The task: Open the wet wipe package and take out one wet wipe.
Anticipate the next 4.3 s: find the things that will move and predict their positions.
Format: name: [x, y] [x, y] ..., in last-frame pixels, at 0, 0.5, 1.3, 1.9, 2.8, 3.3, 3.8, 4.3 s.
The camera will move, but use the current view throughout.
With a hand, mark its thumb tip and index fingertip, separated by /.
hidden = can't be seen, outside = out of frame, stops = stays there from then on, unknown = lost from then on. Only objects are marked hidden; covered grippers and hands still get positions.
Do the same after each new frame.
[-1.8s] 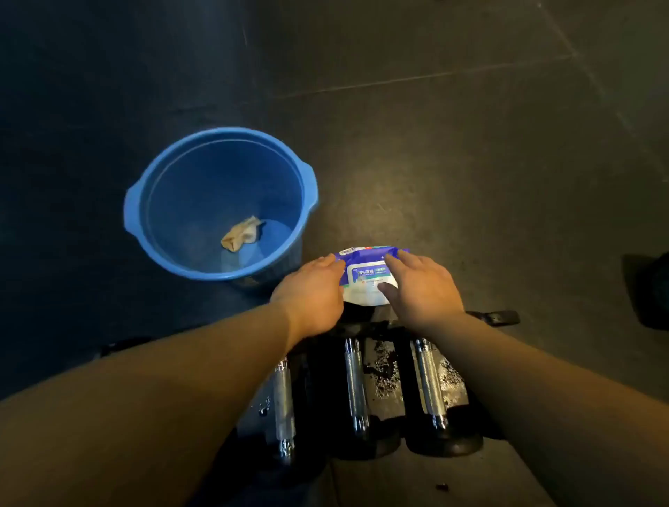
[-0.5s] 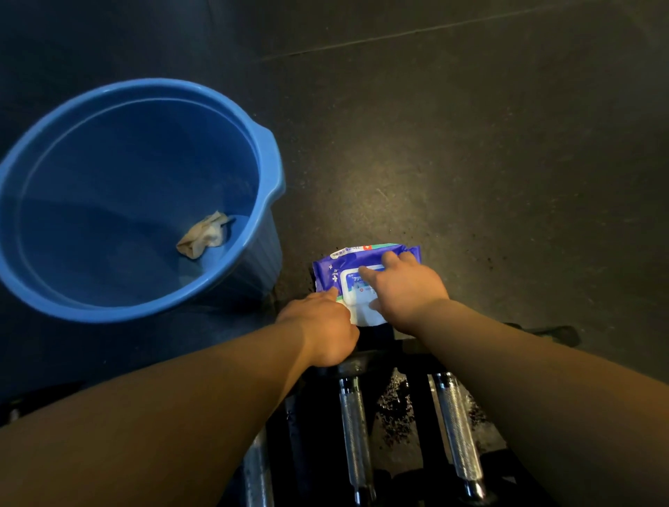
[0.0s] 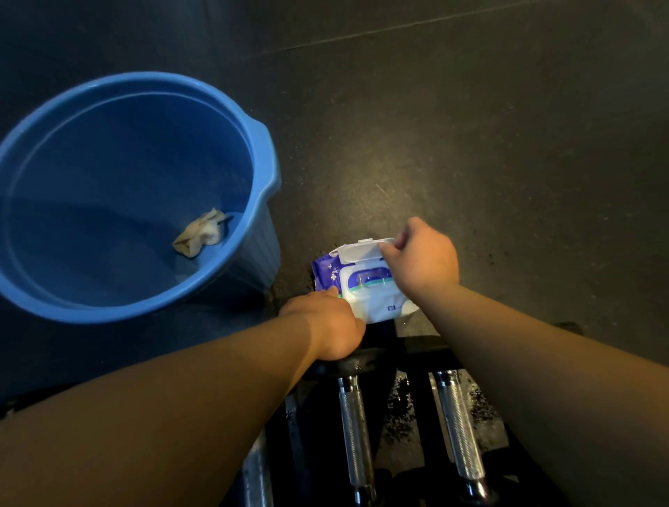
white wet wipe: hidden hidden hidden hidden [379, 278] [393, 259] [444, 271] [448, 270]
left hand: [359, 315]/[339, 312] [358, 309]/[350, 309] [354, 318]/[349, 291] [354, 310]/[357, 253] [356, 319]/[370, 270] [361, 320]/[371, 284] [367, 311]/[396, 248] [354, 311]/[382, 265]
right hand: [386, 241]/[398, 245] [348, 286]/[367, 270] [399, 266]/[403, 259] [378, 261]/[379, 274] [387, 265]/[385, 274] [413, 246]/[405, 245] [476, 238]/[466, 241] [480, 238]/[466, 242]

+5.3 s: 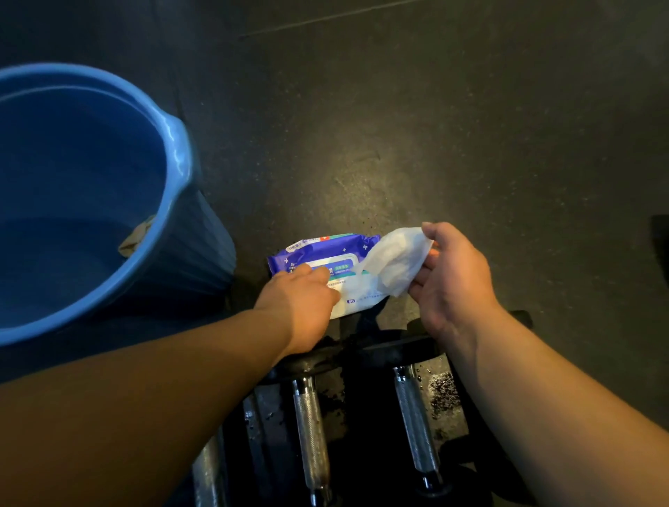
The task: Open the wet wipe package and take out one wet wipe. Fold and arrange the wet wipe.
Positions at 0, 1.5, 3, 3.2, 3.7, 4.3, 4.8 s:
purple and white wet wipe package: [328, 272] [331, 287] stops

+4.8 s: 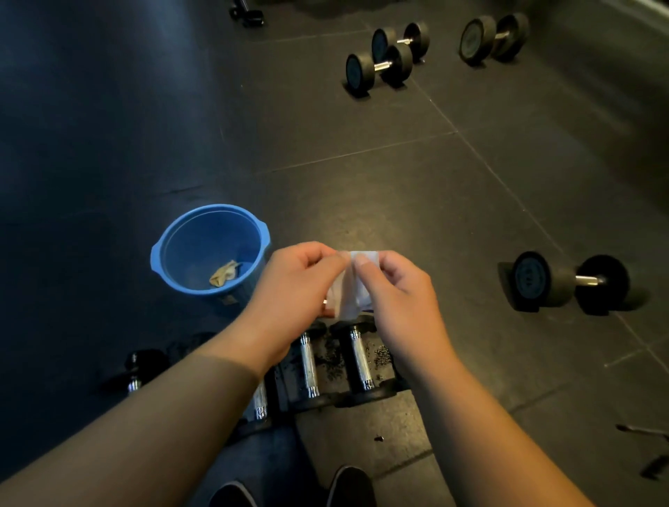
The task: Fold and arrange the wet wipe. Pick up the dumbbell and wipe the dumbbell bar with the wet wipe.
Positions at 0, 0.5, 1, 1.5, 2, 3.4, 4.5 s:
white wet wipe: [352, 282] [344, 295] [439, 308] [471, 343] [474, 346] [434, 341] [427, 347]
small black dumbbell with chrome bar: [407, 347] [407, 347] [407, 347] [407, 346] [423, 347] [415, 347] [412, 347]
left hand: [348, 252]/[350, 272] [323, 278]/[320, 272] [393, 338]/[382, 327] [417, 334]/[403, 345] [432, 346]/[423, 343] [411, 350]/[407, 344] [411, 360]/[402, 343]
right hand: [355, 256]/[352, 277] [353, 280]/[343, 274] [439, 305]/[440, 296] [471, 339]/[473, 334] [475, 342]/[476, 335] [440, 351]/[434, 336] [424, 378]/[427, 354]

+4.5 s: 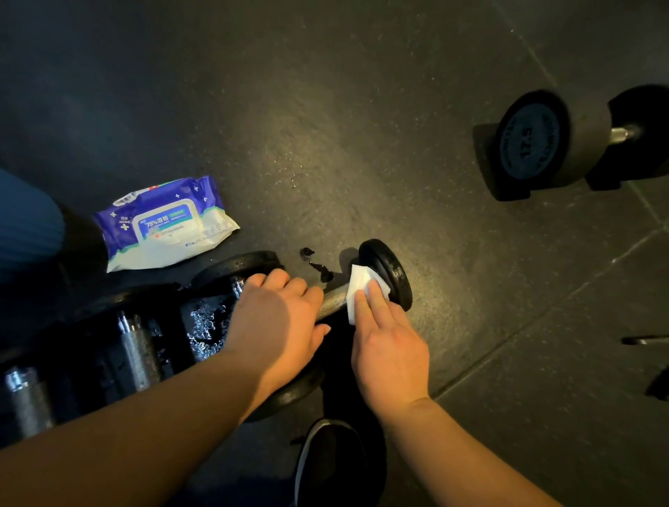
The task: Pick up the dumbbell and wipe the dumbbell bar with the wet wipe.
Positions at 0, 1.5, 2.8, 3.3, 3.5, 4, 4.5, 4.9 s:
white wet wipe: [365, 287] [379, 274] [379, 297] [375, 292] [377, 293] [374, 294] [382, 298] [378, 290]
small black dumbbell with chrome bar: [332, 301] [335, 294] [348, 292] [349, 297] [348, 294] [351, 296] [356, 291] [356, 290]
left hand: [333, 324]/[319, 293] [316, 360]/[285, 280] [325, 337]/[284, 262] [330, 351]/[291, 272] [328, 340]/[288, 262] [326, 351]/[294, 260] [332, 335]/[295, 252] [330, 350]/[297, 258]
right hand: [361, 340]/[364, 301] [376, 312]/[376, 287] [381, 298]/[361, 293] [385, 294]/[371, 281] [390, 296]/[374, 282] [385, 296]/[372, 283] [381, 286]/[384, 284] [374, 279]/[374, 277]

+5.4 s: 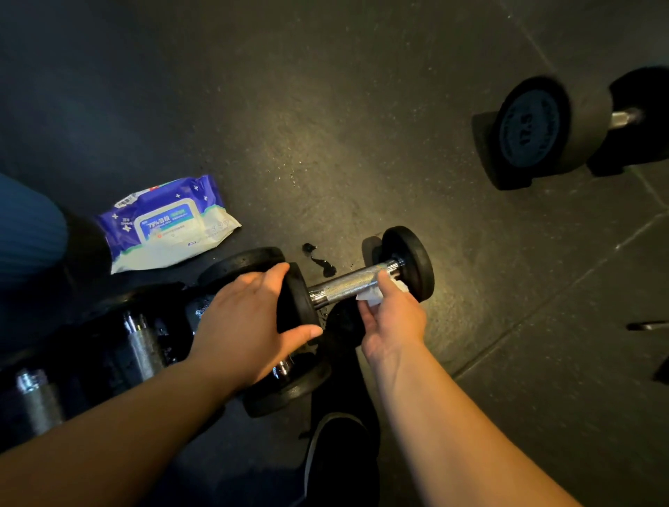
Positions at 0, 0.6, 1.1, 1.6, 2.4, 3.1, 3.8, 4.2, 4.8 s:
white wet wipe: [379, 290] [389, 272] [383, 272] [384, 271] [379, 270] [382, 260] [375, 256] [379, 263] [376, 264]
left hand: [324, 326]/[287, 252] [323, 322]/[286, 249] [323, 323]/[286, 248] [319, 316]/[285, 243] [320, 317]/[284, 242] [333, 315]/[284, 243] [318, 294]/[281, 265] [330, 322]/[269, 273] [321, 298]/[279, 280]
right hand: [375, 275]/[378, 277] [385, 286]/[377, 271] [376, 330]/[387, 280] [385, 333]/[389, 276] [372, 332]/[374, 272] [367, 301]/[367, 260] [372, 299]/[363, 262] [375, 306]/[372, 255] [382, 314]/[377, 265]

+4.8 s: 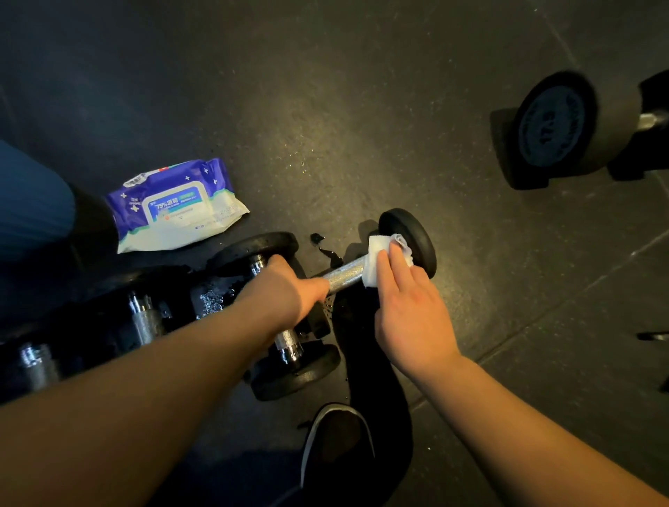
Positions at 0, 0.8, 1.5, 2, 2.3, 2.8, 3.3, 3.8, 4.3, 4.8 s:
white wet wipe: [385, 257] [378, 261] [378, 261] [376, 263] [376, 272] [376, 266] [370, 263] [377, 264] [375, 257] [375, 264]
left hand: [328, 288]/[286, 268] [324, 284]/[282, 271] [332, 302]/[295, 279] [320, 290]/[289, 284] [319, 291]/[285, 281] [322, 298]/[300, 291] [320, 294]/[295, 289] [318, 291]/[294, 286] [324, 289]/[307, 296] [334, 305]/[296, 273]
right hand: [389, 308]/[386, 258] [389, 317]/[388, 260] [381, 296]/[377, 258] [382, 288]/[378, 264] [384, 299]/[381, 284] [383, 290]/[379, 279] [385, 282]/[379, 278] [385, 294]/[381, 283] [388, 287]/[382, 281] [385, 288]/[381, 279]

